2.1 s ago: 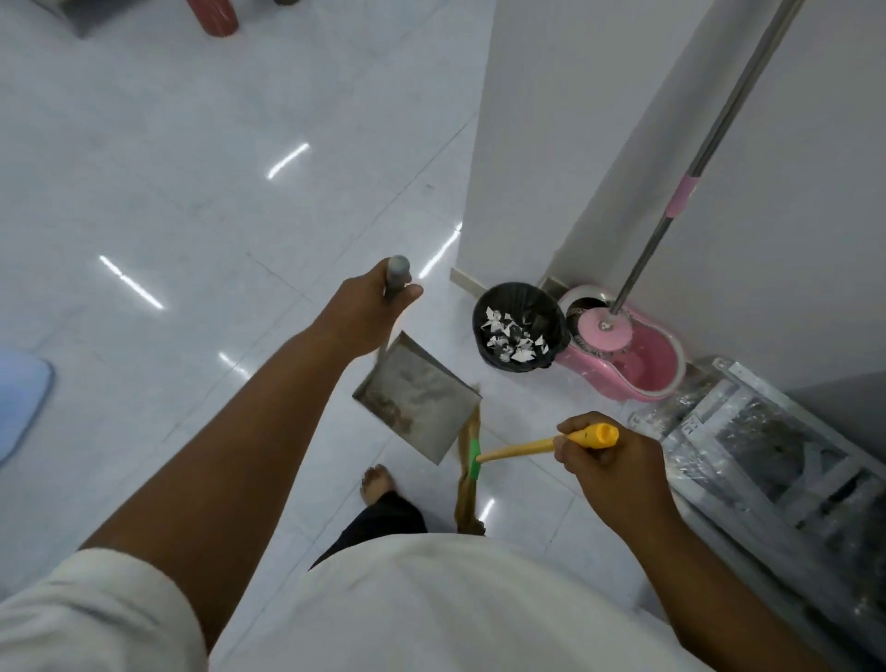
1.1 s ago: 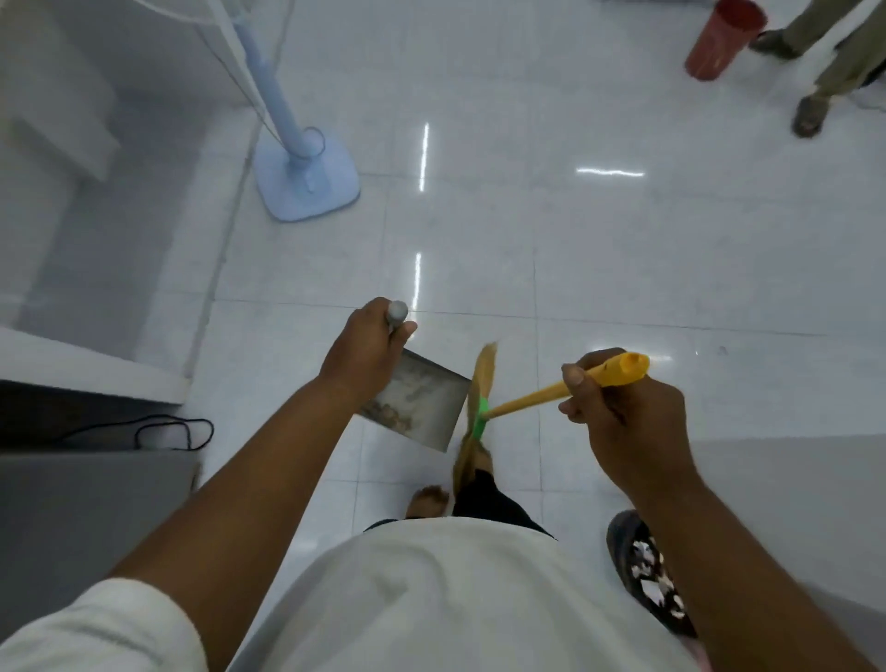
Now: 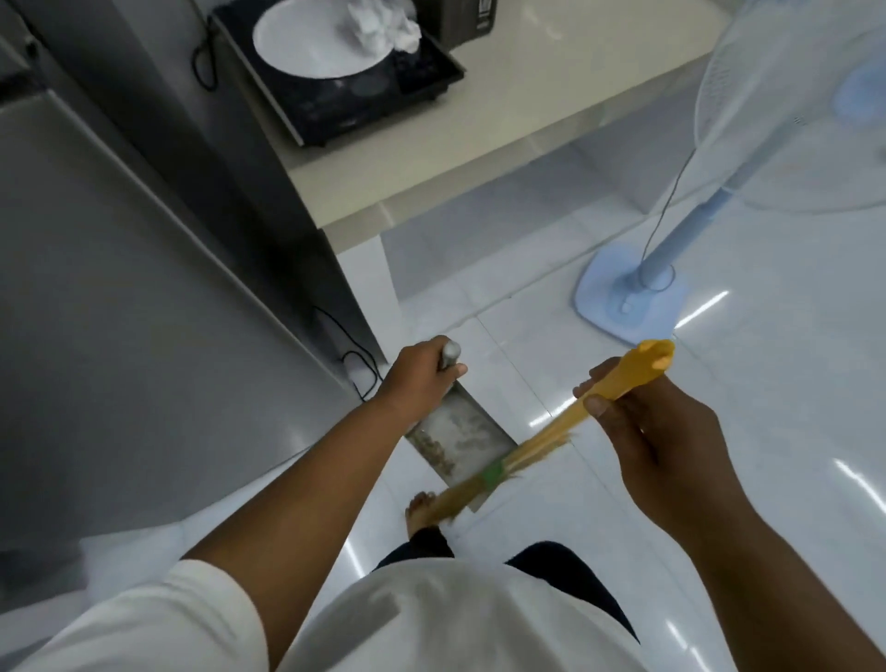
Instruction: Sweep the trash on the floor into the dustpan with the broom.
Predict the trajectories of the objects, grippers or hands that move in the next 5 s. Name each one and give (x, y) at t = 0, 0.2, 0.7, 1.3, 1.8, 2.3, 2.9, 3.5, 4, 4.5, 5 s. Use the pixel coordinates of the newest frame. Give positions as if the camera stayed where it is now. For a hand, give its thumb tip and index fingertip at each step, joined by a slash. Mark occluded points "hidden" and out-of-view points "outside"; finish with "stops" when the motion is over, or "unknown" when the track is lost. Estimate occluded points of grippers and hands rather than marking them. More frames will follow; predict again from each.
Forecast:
gray long-handled dustpan: (460, 436) (449, 384) (444, 314) (425, 296) (447, 283) (452, 284) (446, 288) (449, 288) (454, 288) (458, 285) (473, 261)
straw broom with yellow handle: (496, 472) (477, 438) (459, 380) (445, 367) (462, 358) (467, 355) (471, 352) (484, 348) (487, 348) (486, 346) (507, 351)
left hand: (458, 362)/(450, 361) (439, 332)/(432, 333) (422, 294)/(418, 287) (411, 280)/(416, 280) (437, 263)/(442, 260) (445, 262)/(450, 263) (444, 261)/(448, 264) (450, 260)/(451, 260) (455, 254)/(451, 259) (459, 254)/(453, 254) (472, 218)/(457, 208)
right hand: (592, 397)/(585, 384) (555, 324)/(548, 319) (500, 231)/(500, 237) (463, 227)/(459, 227) (484, 214)/(479, 212) (468, 213)/(468, 215) (443, 188)/(448, 183) (455, 228)/(459, 227) (447, 212)/(453, 213) (455, 209)/(461, 208) (501, 205)/(511, 199)

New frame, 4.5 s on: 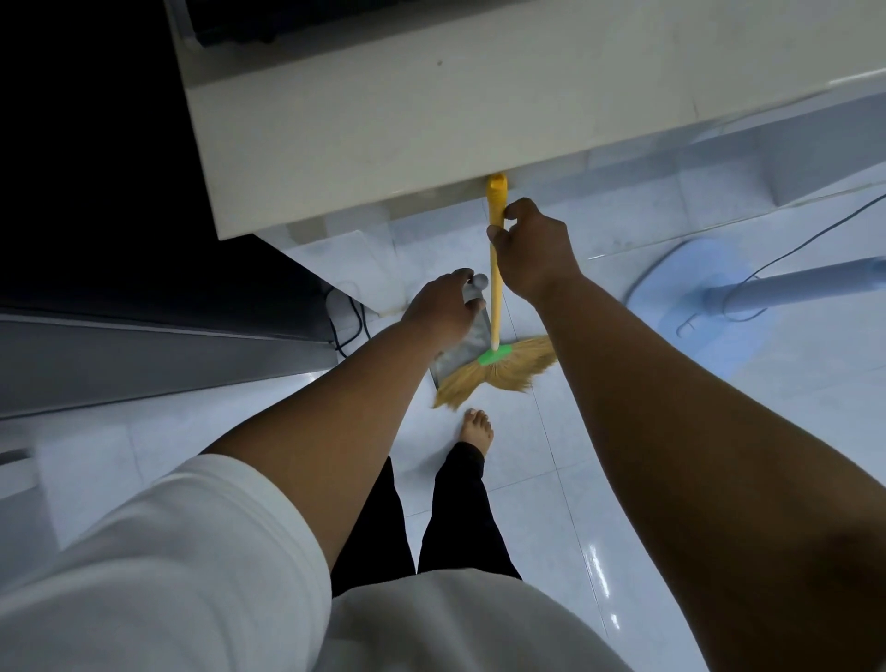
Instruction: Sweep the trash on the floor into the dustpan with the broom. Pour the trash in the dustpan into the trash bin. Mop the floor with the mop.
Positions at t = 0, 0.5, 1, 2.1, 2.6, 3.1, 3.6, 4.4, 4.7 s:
gray long-handled dustpan: (461, 352) (456, 340) (447, 337) stops
left hand: (481, 294)/(473, 283) (511, 286)/(494, 242) (767, 370)/(795, 259) outside outside outside outside outside outside
right hand: (495, 223)/(508, 216) (571, 280)/(595, 259) (812, 462)/outside outside outside outside outside outside outside

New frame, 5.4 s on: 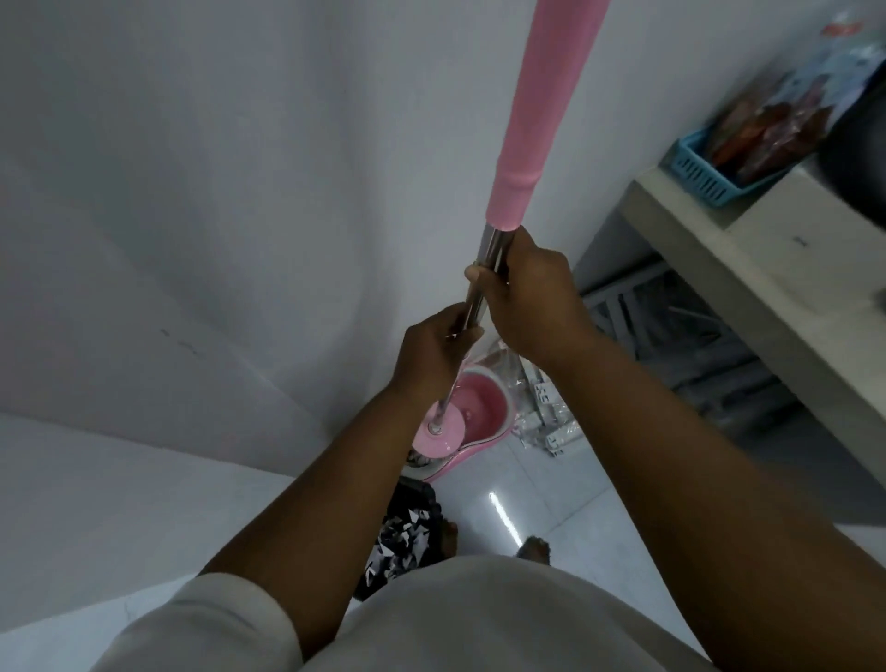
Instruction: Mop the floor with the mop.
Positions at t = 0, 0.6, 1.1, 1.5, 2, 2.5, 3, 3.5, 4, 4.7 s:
pink spin mop: (467, 321) (713, 498) outside outside outside outside outside outside outside outside
left hand: (483, 326)/(487, 315) (794, 484)/(796, 485) outside outside outside outside outside outside outside outside
right hand: (477, 266)/(493, 253) outside outside outside outside outside outside outside outside outside

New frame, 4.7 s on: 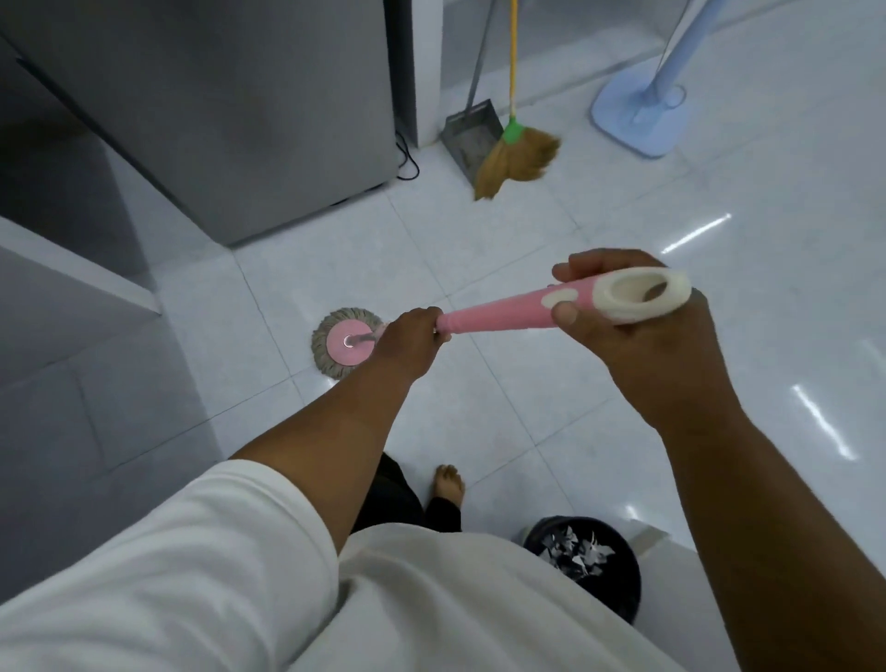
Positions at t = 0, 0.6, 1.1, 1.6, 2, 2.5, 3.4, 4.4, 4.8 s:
pink spin mop: (450, 323) (437, 342) (396, 334) (304, 306) (193, 232) (168, 217) outside outside outside
left hand: (443, 330)/(437, 330) (429, 348)/(424, 346) (404, 343)/(399, 324) (320, 325)/(313, 315) (233, 264)/(229, 254) (216, 256)/(206, 229) (36, 150)/(31, 143) (33, 188)/(30, 181) outside
right hand: (559, 301)/(577, 263) (553, 358)/(539, 328) (483, 379)/(463, 331) (373, 342)/(339, 297) (210, 229)/(185, 195) (165, 220)/(147, 182) outside outside outside

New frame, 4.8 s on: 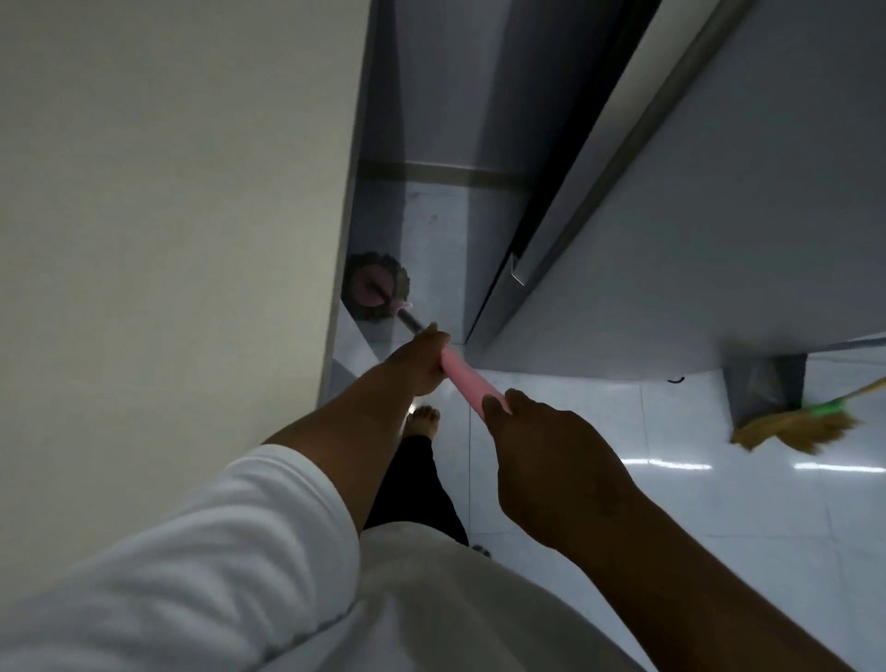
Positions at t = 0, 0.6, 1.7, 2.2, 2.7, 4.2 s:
pink spin mop: (450, 358) (424, 302) (477, 362) (412, 211) (470, 340) (445, 256)
left hand: (445, 353)/(440, 331) (432, 286)/(426, 277) (471, 362)/(463, 344) unknown
right hand: (487, 440)/(480, 388) (467, 385)/(457, 338) (524, 441)/(514, 396) (448, 272)/(444, 255) (517, 428)/(508, 389) (478, 322)/(478, 286)

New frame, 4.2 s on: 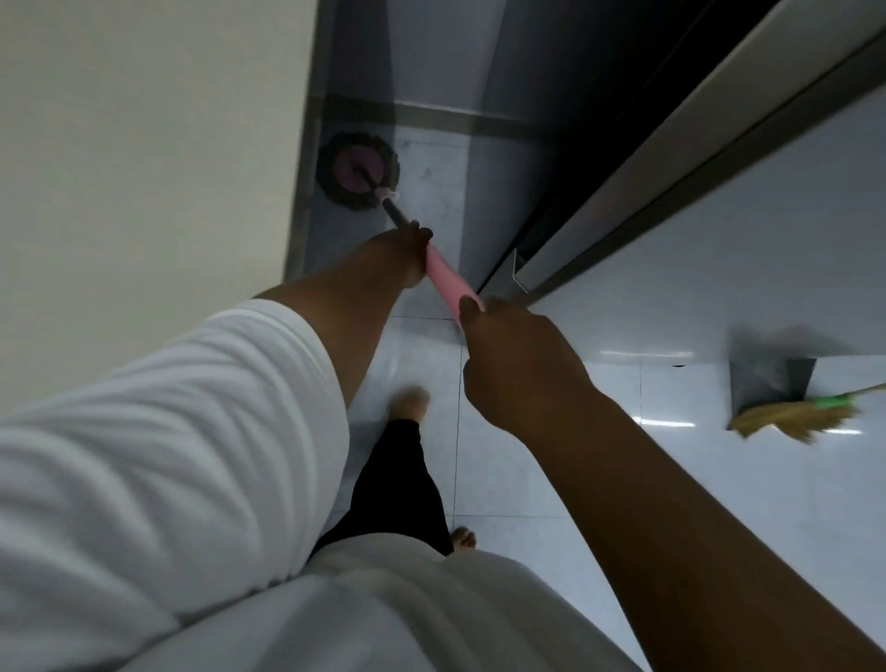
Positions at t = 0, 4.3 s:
pink spin mop: (433, 259) (476, 489)
right hand: (472, 369)/(474, 317) (516, 594)/(503, 544)

